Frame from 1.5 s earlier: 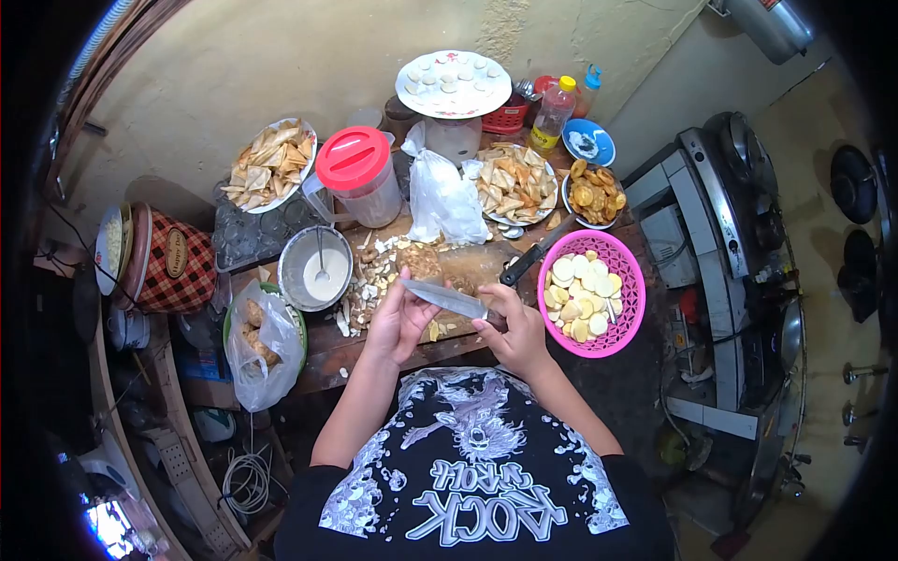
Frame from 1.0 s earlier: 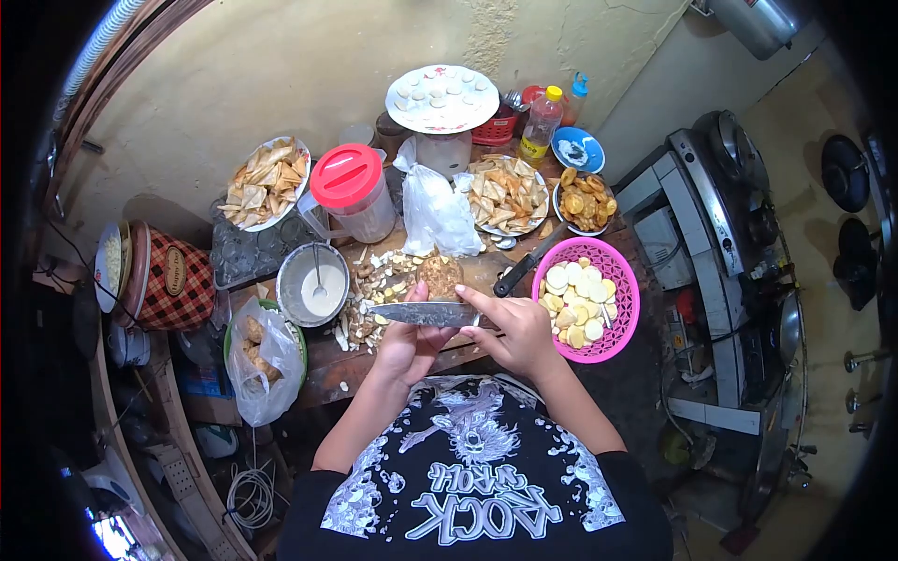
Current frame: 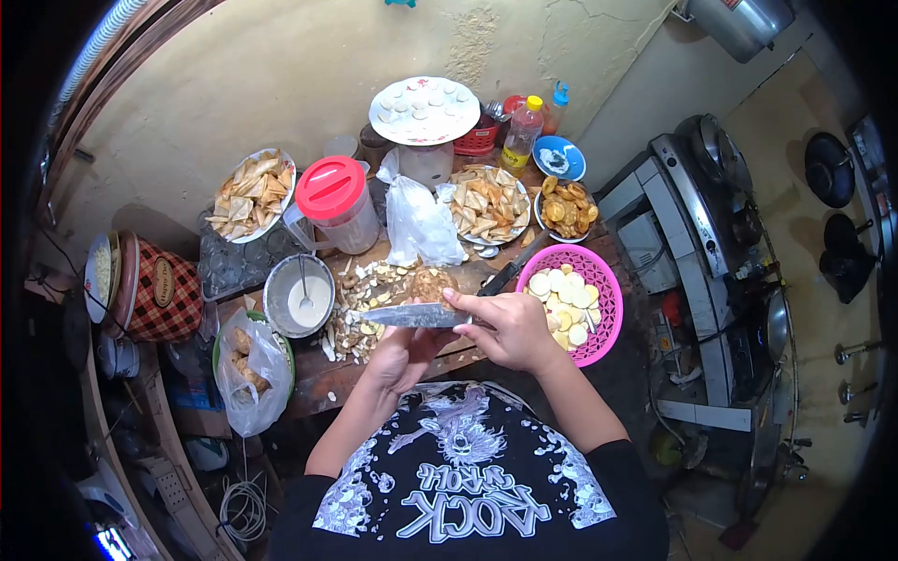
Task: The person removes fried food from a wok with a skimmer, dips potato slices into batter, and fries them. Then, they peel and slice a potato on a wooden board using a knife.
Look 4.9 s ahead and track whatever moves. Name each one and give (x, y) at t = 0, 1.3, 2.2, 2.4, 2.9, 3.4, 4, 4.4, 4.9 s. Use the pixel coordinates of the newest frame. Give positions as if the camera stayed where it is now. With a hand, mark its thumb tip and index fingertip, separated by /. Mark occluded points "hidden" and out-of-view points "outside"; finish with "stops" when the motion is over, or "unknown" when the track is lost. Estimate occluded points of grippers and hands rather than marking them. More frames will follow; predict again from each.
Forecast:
kitchen knife with pointed steel blade: (427, 316) (374, 326) (372, 347) (389, 336) (402, 317) (377, 298) (368, 334) (363, 309) (375, 301)
potato: (422, 300) (381, 338) (380, 315) (401, 306) (414, 295) (408, 325) (380, 315) (385, 332) (372, 319)
left hand: (415, 306)/(434, 299) (378, 344)/(385, 313) (353, 293)/(393, 298) (378, 280)/(415, 290) (385, 281)/(410, 282) (381, 299)/(407, 300) (351, 303)/(391, 323) (353, 311)/(379, 310) (341, 303)/(380, 298)
right hand: (460, 329)/(448, 287) (406, 342)/(404, 305) (404, 354)/(389, 299) (421, 346)/(406, 288) (435, 325)/(431, 271) (413, 312)/(407, 281) (402, 342)/(392, 295) (390, 324)/(391, 298) (399, 319)/(390, 286)

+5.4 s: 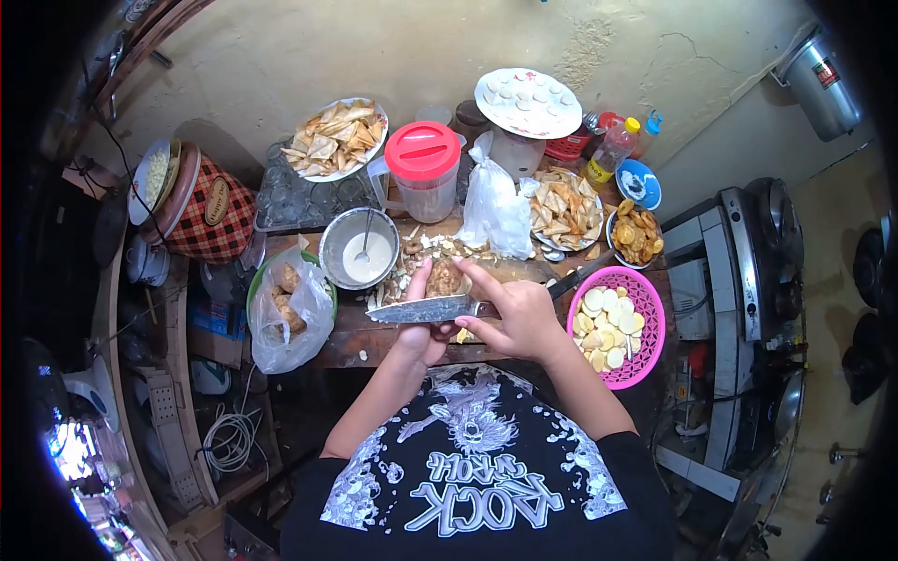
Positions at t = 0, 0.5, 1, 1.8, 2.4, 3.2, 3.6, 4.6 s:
kitchen knife with pointed steel blade: (431, 309) (436, 277) (421, 290) (432, 248) (416, 300) (410, 298) (409, 301) (395, 298)
potato: (446, 282) (446, 303) (437, 274) (432, 288) (437, 283) (439, 275) (433, 278) (416, 277)
left hand: (421, 265)/(451, 279) (422, 268)/(452, 276) (410, 260)/(436, 265) (413, 271)/(424, 275) (402, 273)/(433, 278) (408, 258)/(435, 273) (404, 262)/(431, 259) (390, 270)/(410, 263)
right hand: (465, 322)/(465, 257) (462, 305)/(470, 263) (452, 310)/(460, 260) (448, 264)/(440, 269) (445, 316)/(446, 265) (444, 315)/(435, 272) (450, 314)/(444, 260) (433, 310)/(425, 262)

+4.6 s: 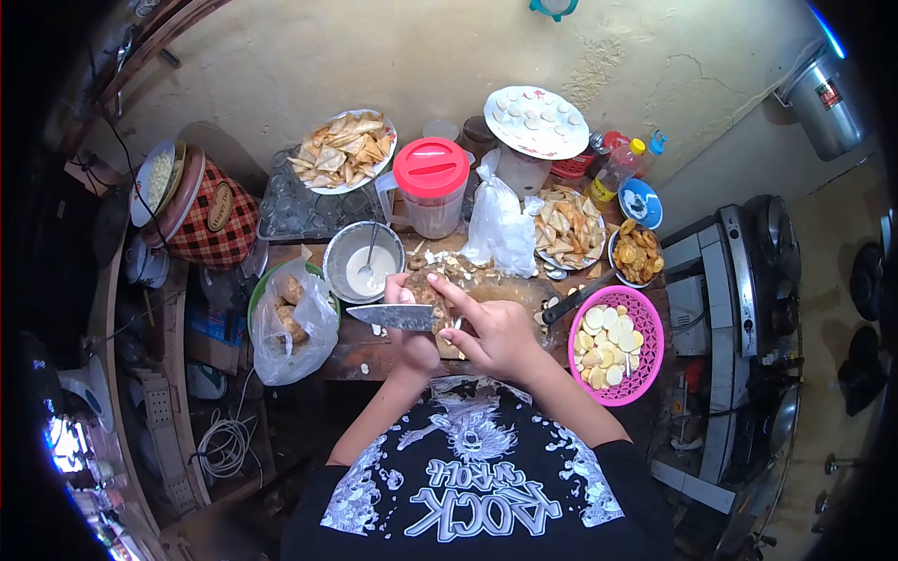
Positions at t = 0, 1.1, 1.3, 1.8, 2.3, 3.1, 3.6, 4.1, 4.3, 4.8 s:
kitchen knife with pointed steel blade: (407, 318) (417, 302) (414, 322) (412, 294) (443, 276) (419, 331) (410, 313) (429, 264) (442, 275) (439, 302)
potato: (427, 297) (422, 316) (427, 302) (423, 310) (416, 301) (420, 309) (422, 315) (423, 299) (417, 308) (425, 312)
left hand: (402, 291)/(420, 283) (405, 308)/(426, 301) (399, 299)/(420, 297) (417, 312)/(415, 291) (391, 284)/(420, 282) (398, 289)/(418, 289) (399, 300)/(408, 303) (403, 279)/(410, 285) (397, 285)/(417, 290) (411, 286)/(428, 294)
right hand: (444, 332)/(438, 284) (449, 321)/(447, 285) (448, 337)/(449, 285) (444, 314)/(445, 285) (456, 295)/(459, 267) (454, 344)/(443, 295) (443, 333)/(435, 291) (450, 285)/(432, 296) (453, 286)/(442, 293) (455, 317)/(456, 281)

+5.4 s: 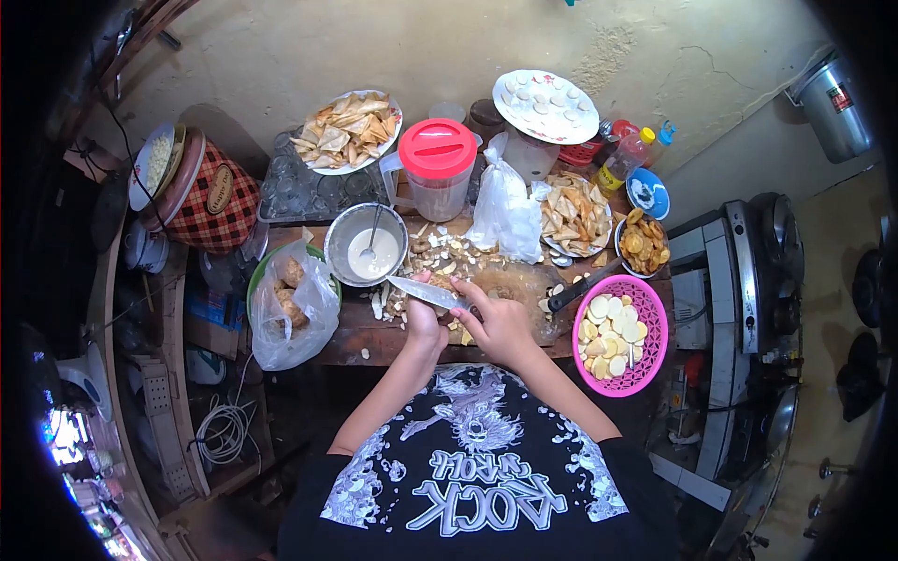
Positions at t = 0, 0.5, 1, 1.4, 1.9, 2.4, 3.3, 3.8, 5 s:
kitchen knife with pointed steel blade: (436, 295) (436, 283) (423, 289) (462, 271) (440, 297) (436, 304) (454, 284) (436, 308) (435, 300)
potato: (438, 288) (439, 304) (426, 304) (442, 300) (434, 296) (441, 295) (441, 295) (439, 293) (445, 307)
right hand: (456, 313)/(457, 279) (456, 304)/(458, 288) (449, 303)/(449, 290) (460, 286)/(453, 288) (463, 306)/(459, 276) (460, 319)/(455, 280) (454, 288)/(450, 278) (456, 318)/(452, 280) (457, 317)/(456, 287)

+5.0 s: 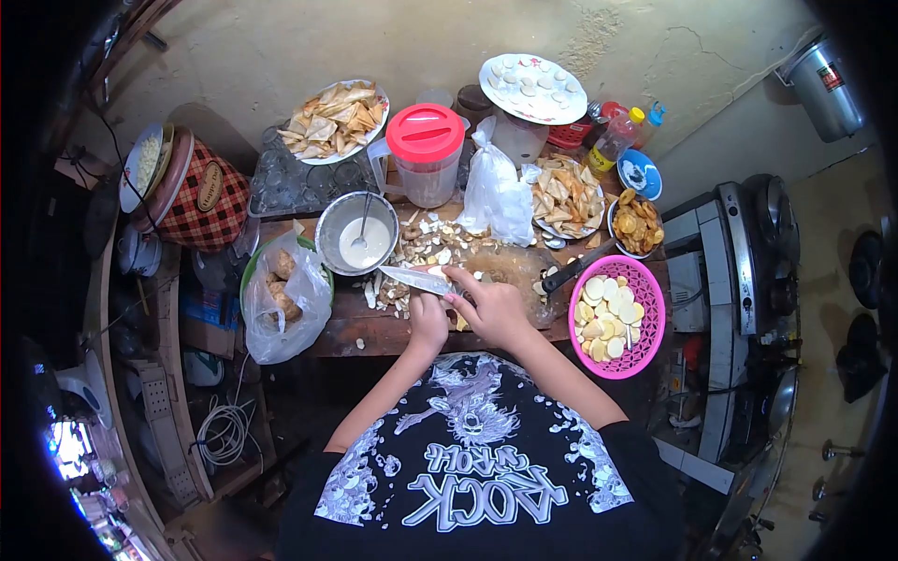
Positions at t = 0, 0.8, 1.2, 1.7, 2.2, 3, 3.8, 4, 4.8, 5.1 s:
kitchen knife with pointed steel blade: (427, 283) (428, 292) (431, 299) (432, 302) (428, 278) (428, 277) (448, 246) (455, 255) (432, 285) (433, 288)
right hand: (450, 299)/(447, 269) (455, 303)/(454, 265) (459, 311)/(458, 268) (461, 314)/(459, 274) (451, 296)/(449, 271) (445, 288)/(442, 265) (457, 264)/(445, 268) (461, 263)/(460, 260) (454, 301)/(449, 268) (454, 304)/(450, 273)

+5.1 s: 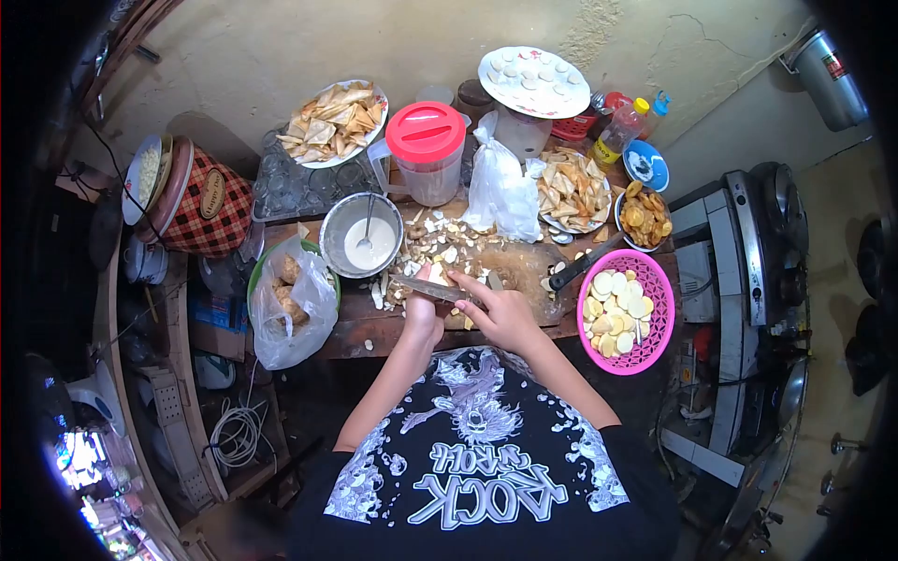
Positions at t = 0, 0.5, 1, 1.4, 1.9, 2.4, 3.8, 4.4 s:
kitchen knife with pointed steel blade: (438, 290) (435, 291) (430, 291) (430, 283) (455, 264) (438, 288) (435, 292) (432, 285)
potato: (439, 279) (440, 278) (440, 284) (448, 300) (440, 286) (450, 296) (441, 282) (440, 294)
left hand: (425, 265)/(443, 266) (420, 262)/(433, 263) (428, 275)/(439, 275) (433, 283)/(446, 283) (422, 271)/(437, 271) (430, 274)/(449, 271) (427, 268)/(452, 269) (420, 271)/(440, 264)
right hand: (460, 306)/(454, 275) (458, 308)/(454, 271) (460, 304)/(454, 267) (454, 295)/(448, 277) (465, 274)/(466, 254) (464, 302)/(456, 264) (459, 307)/(456, 273) (455, 307)/(455, 270)

